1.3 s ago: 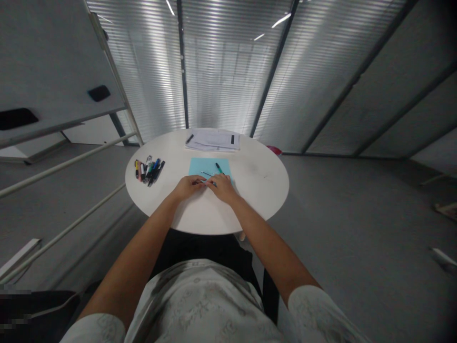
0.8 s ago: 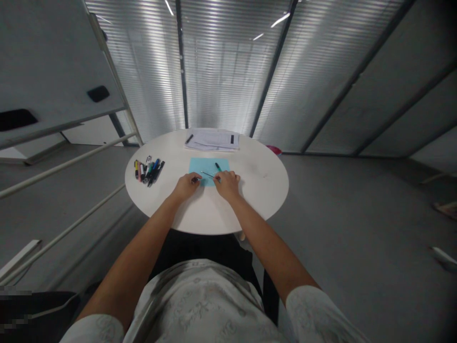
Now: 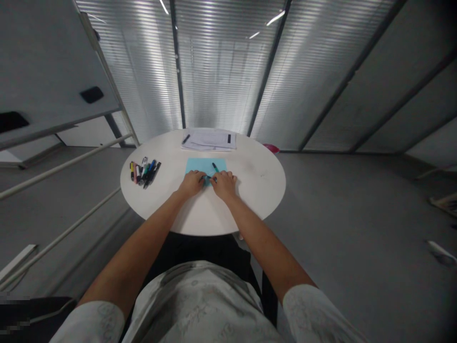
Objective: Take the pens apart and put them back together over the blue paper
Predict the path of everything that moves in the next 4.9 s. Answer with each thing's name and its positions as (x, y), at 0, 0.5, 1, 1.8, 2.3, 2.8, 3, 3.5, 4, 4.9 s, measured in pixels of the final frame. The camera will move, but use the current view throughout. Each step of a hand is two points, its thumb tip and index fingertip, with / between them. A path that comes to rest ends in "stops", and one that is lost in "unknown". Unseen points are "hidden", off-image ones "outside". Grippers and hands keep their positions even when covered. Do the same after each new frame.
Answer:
green and black pen barrel: (216, 168) (216, 168) (216, 168) (216, 168) (216, 168) (216, 168) (216, 168) (216, 168) (216, 173) (219, 158)
left hand: (202, 180)/(206, 177) (196, 172)/(197, 169) (170, 167)/(175, 165) (172, 169)/(175, 166) (176, 170)/(178, 167) (180, 173)/(182, 170) stops
right hand: (211, 179)/(213, 180) (216, 173)/(215, 176) (230, 166)/(230, 168) (229, 168)/(228, 169) (226, 170)/(224, 169) (210, 183)/(207, 176) (214, 179)/(212, 173) (219, 179)/(217, 175) (222, 178)/(219, 174) (221, 160)/(222, 156)

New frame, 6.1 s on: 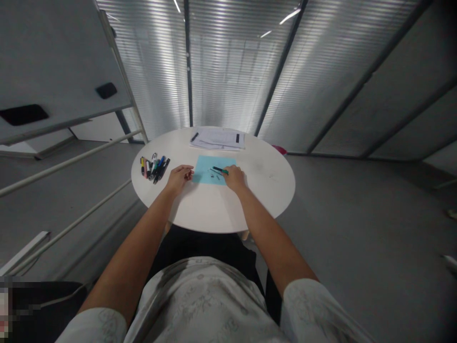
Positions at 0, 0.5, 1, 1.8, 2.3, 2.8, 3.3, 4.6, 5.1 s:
left hand: (192, 170)/(192, 169) (192, 170)/(192, 168) (201, 165)/(202, 165) (211, 173)/(210, 176) (211, 173)/(209, 175) (205, 167)/(203, 168) (205, 167)/(204, 168) (208, 170)/(206, 170) (208, 171)/(206, 170)
right hand: (222, 173)/(223, 172) (223, 173)/(223, 172) (223, 170)/(224, 168) (214, 173)/(210, 172) (214, 173)/(211, 169) (212, 172)/(212, 171) stops

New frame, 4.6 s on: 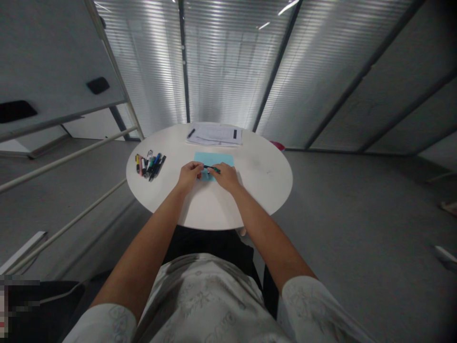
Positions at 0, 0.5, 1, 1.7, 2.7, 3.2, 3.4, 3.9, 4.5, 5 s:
green and black pen barrel: (212, 169) (213, 168) (215, 164) (223, 159) (217, 170) stops
right hand: (209, 169)/(211, 170) (209, 169)/(211, 170) (213, 163)/(213, 168) (223, 161)/(222, 156) (216, 171)/(217, 171) stops

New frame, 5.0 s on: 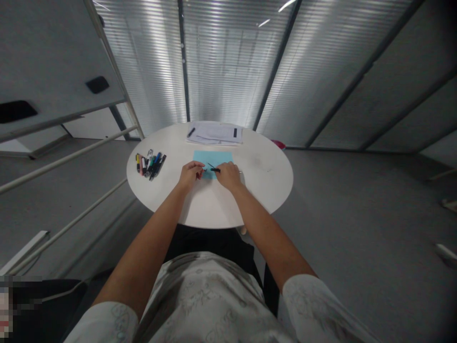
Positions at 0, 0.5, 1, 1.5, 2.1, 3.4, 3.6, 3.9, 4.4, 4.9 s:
thin pen ink refill: (212, 166) (211, 167) (208, 167) (206, 166) (205, 166) (198, 162) (196, 163) (194, 162) stops
left hand: (202, 170)/(204, 167) (202, 170)/(204, 167) (202, 170)/(204, 167) (202, 170)/(204, 167) (203, 170)/(204, 167) (202, 162)/(202, 166) (206, 164)/(205, 168) (202, 161)/(202, 165) stops
right hand: (217, 170)/(217, 172) (218, 169)/(218, 170) (217, 171)/(216, 171) (215, 172)/(216, 170) (217, 170)/(218, 168) (211, 169)/(208, 168) (211, 169)/(207, 169) (213, 168)/(207, 166) (206, 170)/(208, 167) (209, 166)/(207, 162)

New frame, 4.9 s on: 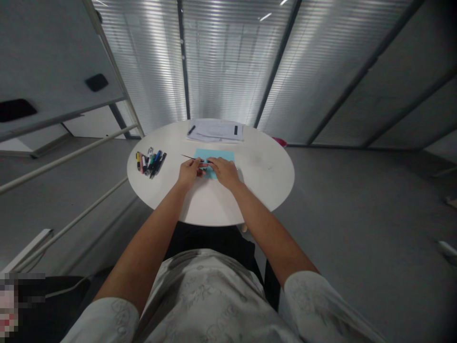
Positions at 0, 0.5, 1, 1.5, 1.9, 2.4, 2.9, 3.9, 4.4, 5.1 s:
green and black pen barrel: (212, 164) (211, 164) (211, 163) (221, 158) (222, 158) (213, 168) (217, 168) stops
thin pen ink refill: (192, 159) (191, 158) (194, 159) (211, 149) (214, 152) (207, 166) (210, 166) hidden hidden hidden
left hand: (202, 156)/(203, 162) (200, 156)/(201, 161) (204, 159)/(204, 163) (204, 163)/(206, 163) (203, 166)/(205, 164) (203, 167)/(205, 164) (202, 168)/(205, 164) (206, 165)/(207, 165) stops
right hand: (210, 164)/(207, 160) (210, 165)/(206, 161) (209, 165)/(205, 159) (217, 156)/(213, 155) (217, 157)/(217, 155) (211, 171)/(212, 169) (215, 170)/(216, 169) (208, 166)/(209, 166) (210, 164)/(211, 163) (210, 165)/(210, 168)

